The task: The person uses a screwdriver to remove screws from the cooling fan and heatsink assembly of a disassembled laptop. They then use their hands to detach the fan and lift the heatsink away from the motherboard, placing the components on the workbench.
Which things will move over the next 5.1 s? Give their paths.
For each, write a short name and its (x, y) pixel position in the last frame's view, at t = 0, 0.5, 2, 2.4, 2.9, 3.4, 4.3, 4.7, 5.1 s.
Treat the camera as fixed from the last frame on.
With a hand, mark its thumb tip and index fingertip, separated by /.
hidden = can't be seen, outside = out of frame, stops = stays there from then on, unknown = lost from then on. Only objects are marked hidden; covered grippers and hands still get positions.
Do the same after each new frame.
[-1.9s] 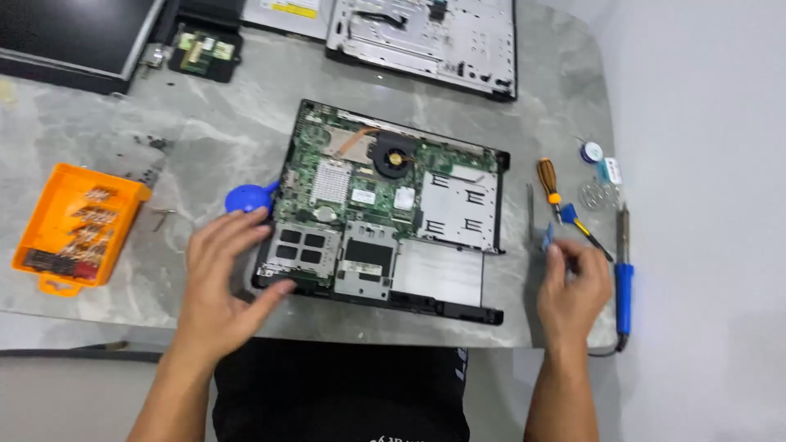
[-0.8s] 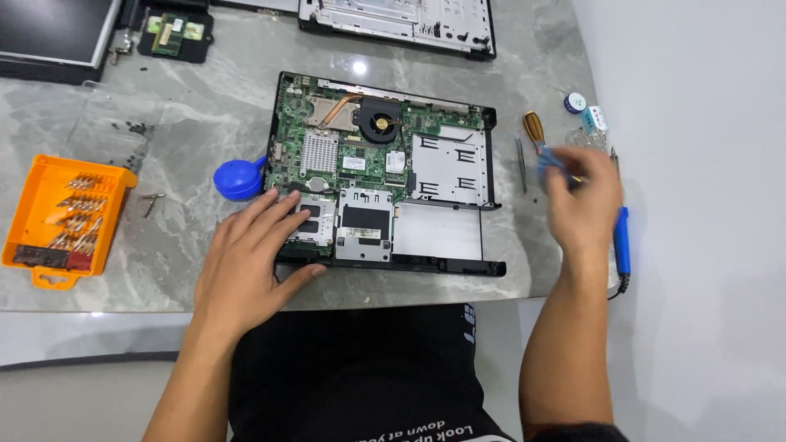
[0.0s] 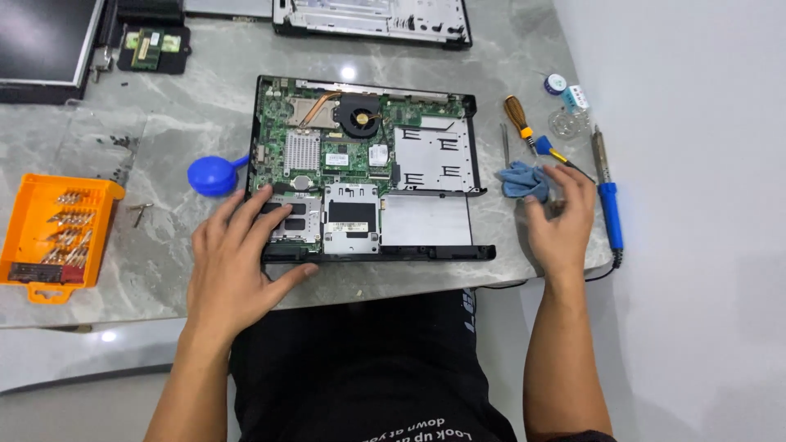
orange and black screwdriver: (519, 120) (519, 120) (448, 75) (444, 72) (442, 76) (404, 115) (403, 115) (410, 106) (403, 113)
metal screwdriver bit: (534, 155) hidden (409, 108) (408, 104) (403, 109) hidden hidden (365, 131) (353, 125)
left hand: (314, 268)/(288, 209) (317, 269)/(290, 211) (359, 186)/(372, 151) (357, 184)/(373, 150) (358, 183)/(373, 150) (358, 185)/(372, 153) (358, 184)/(372, 151) (357, 147)/(356, 124) (347, 126)/(343, 115)
right hand: (533, 200)/(543, 168) (533, 138)/(546, 108) (450, 66)/(478, 50) (449, 64)/(470, 44) (448, 74)/(467, 45) (405, 125)/(411, 85) (403, 126)/(410, 83) (416, 104)/(443, 80) (413, 110)/(438, 90)

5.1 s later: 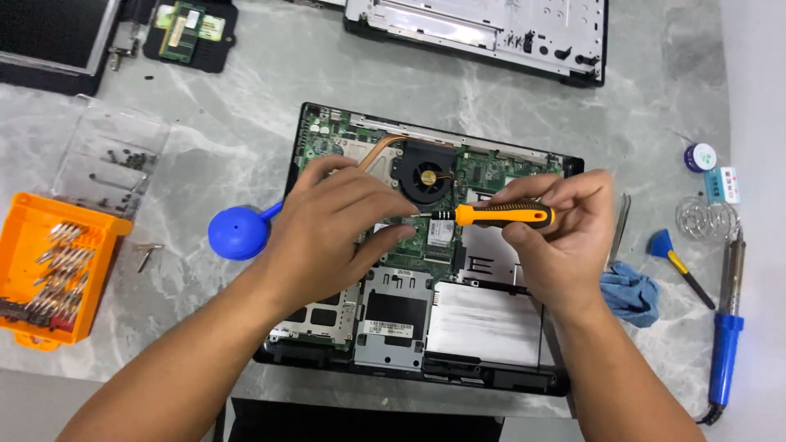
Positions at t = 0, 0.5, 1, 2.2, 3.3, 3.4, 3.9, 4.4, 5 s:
orange and black screwdriver: (494, 215) (491, 214) (477, 213) (493, 209) (519, 217) (505, 216) (492, 212) (564, 204) (494, 222)
metal screwdriver bit: (421, 215) (421, 212) (399, 236) (205, 221) stops
metal screwdriver bit: (150, 247) (150, 247) (150, 247) hidden (462, 177) (451, 174) (438, 179) (480, 217) hidden
left hand: (413, 227)/(411, 213) (405, 226)/(400, 222) (387, 238)/(380, 249) (151, 259)/(155, 256) (470, 187)/(451, 120) (460, 184)/(439, 126) (450, 188)/(440, 146) (460, 243)/(472, 208) (430, 252)/(439, 244)
right hand: (511, 226)/(554, 199) (495, 230)/(545, 199) (469, 224)/(478, 202) (484, 222)/(497, 199) (505, 219)/(516, 198) (492, 218)/(502, 196) (483, 216)/(495, 196) (551, 211)/(608, 164) (470, 235)/(502, 191)

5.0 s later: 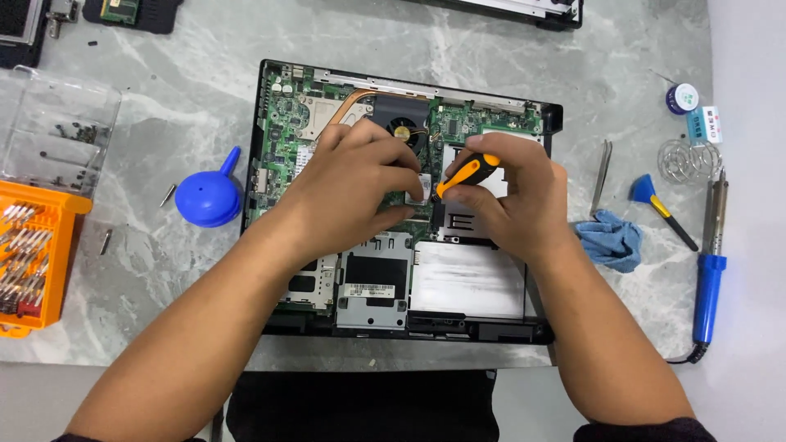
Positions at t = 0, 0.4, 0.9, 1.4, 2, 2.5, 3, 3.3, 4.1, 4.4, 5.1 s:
orange and black screwdriver: (467, 174) (468, 172) (449, 188) (450, 188) (463, 180) (448, 188) (448, 186) (456, 190) (456, 187) (449, 191) (460, 189)
left hand: (406, 213)/(414, 204) (405, 213)/(415, 204) (408, 214)/(418, 199) (433, 202)/(430, 187) (442, 194)/(456, 175) (432, 197)/(437, 183) (435, 200)/(440, 196) (432, 202)/(436, 186) (436, 197)/(444, 186) (429, 199)/(433, 193) (433, 200)/(440, 189)
right hand: (444, 191)/(473, 141) (449, 188)/(478, 140) (436, 191)/(442, 158) (433, 195)/(431, 163) (446, 187)/(455, 155) (437, 230)/(436, 179) (440, 190)/(445, 173) (433, 200)/(451, 176) (444, 193)/(441, 172) (437, 221)/(448, 176) (438, 195)/(451, 176)

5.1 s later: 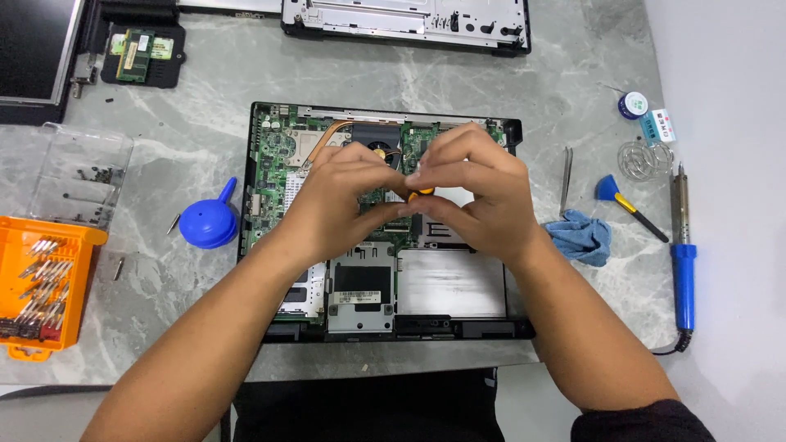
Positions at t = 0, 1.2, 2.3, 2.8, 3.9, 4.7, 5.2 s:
orange and black screwdriver: (420, 193) (420, 188) (417, 197) (420, 189) (415, 167) (410, 166) (393, 162)
left hand: (405, 209)/(409, 197) (407, 206)/(409, 192) (403, 209)/(408, 195) (393, 205)/(408, 193) (383, 222)/(379, 167) (335, 203)/(330, 102) (348, 192)/(360, 148)
right hand: (403, 200)/(411, 183) (411, 195)/(407, 174) (404, 212)/(408, 180) (412, 190)/(410, 163) (413, 170)/(422, 147) (415, 176)/(420, 146) (397, 156)/(406, 151)

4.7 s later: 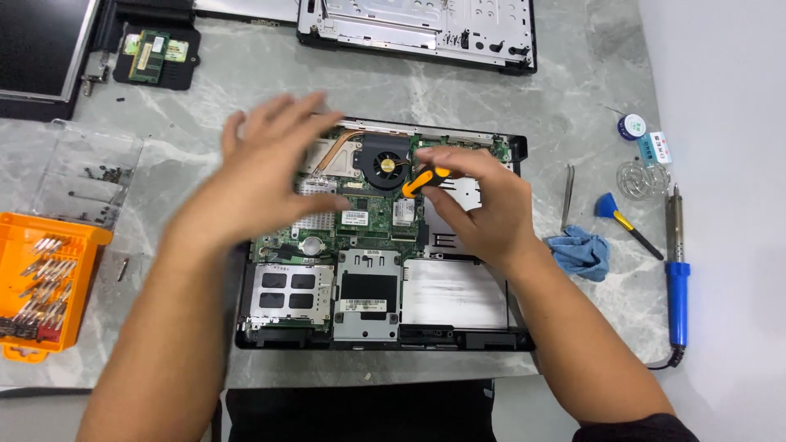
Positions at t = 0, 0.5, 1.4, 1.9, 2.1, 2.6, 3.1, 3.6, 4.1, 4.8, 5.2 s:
orange and black screwdriver: (424, 179) (409, 175) (416, 169) (416, 172) (411, 186) (412, 177) (409, 179) (407, 178) (396, 176) (404, 176) (407, 182)
left hand: (347, 212)/(347, 113) (359, 201)/(373, 158) (403, 191)/(410, 164) (412, 196)/(405, 171) (406, 195)/(406, 176) (402, 193)/(399, 175) (405, 195)/(396, 179) (404, 198)/(396, 184) (400, 195)/(390, 180) (402, 199)/(387, 184) (407, 203)/(398, 186)
right hand: (427, 188)/(435, 160) (413, 169)/(422, 165) (395, 176)/(423, 162) (407, 183)/(412, 170) (413, 183)/(411, 173) (401, 171)/(426, 169) (413, 166)/(420, 168) (415, 172)/(417, 175) (410, 172)/(408, 176) (397, 169)/(416, 169) (421, 185)/(420, 176)

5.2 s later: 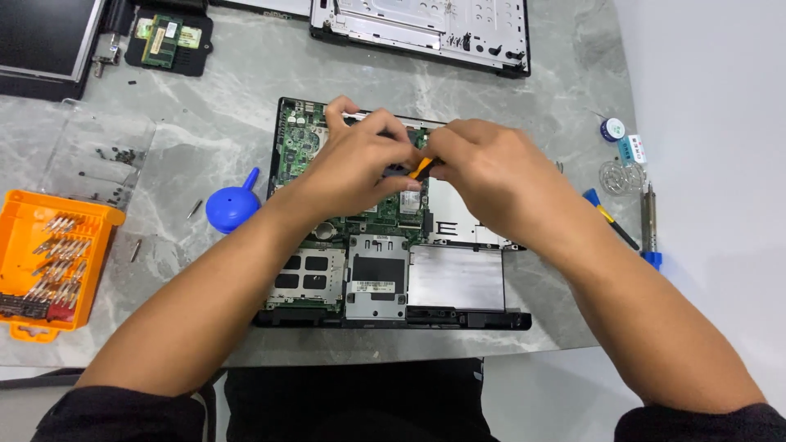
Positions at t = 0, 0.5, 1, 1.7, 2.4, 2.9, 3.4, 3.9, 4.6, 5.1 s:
orange and black screwdriver: (424, 166) (424, 157) (430, 152) (427, 155) (417, 159) (423, 155) (424, 155) (429, 151) (431, 155) (456, 138)
left hand: (418, 189)/(410, 172) (413, 182)/(405, 170) (417, 177)/(408, 167) (411, 182)/(409, 160) (409, 182)/(403, 169) (412, 181)/(404, 166) (411, 185)/(404, 164) (411, 178)/(409, 166) (414, 174)/(409, 164) (409, 184)/(417, 157)
right hand: (437, 169)/(436, 161) (421, 164)/(429, 156) (411, 176)/(421, 132) (414, 167)/(430, 156) (417, 179)/(412, 153) (402, 179)/(424, 147) (418, 164)/(420, 147) (420, 165)/(422, 141) (444, 160)/(423, 132) (471, 146)/(456, 112)

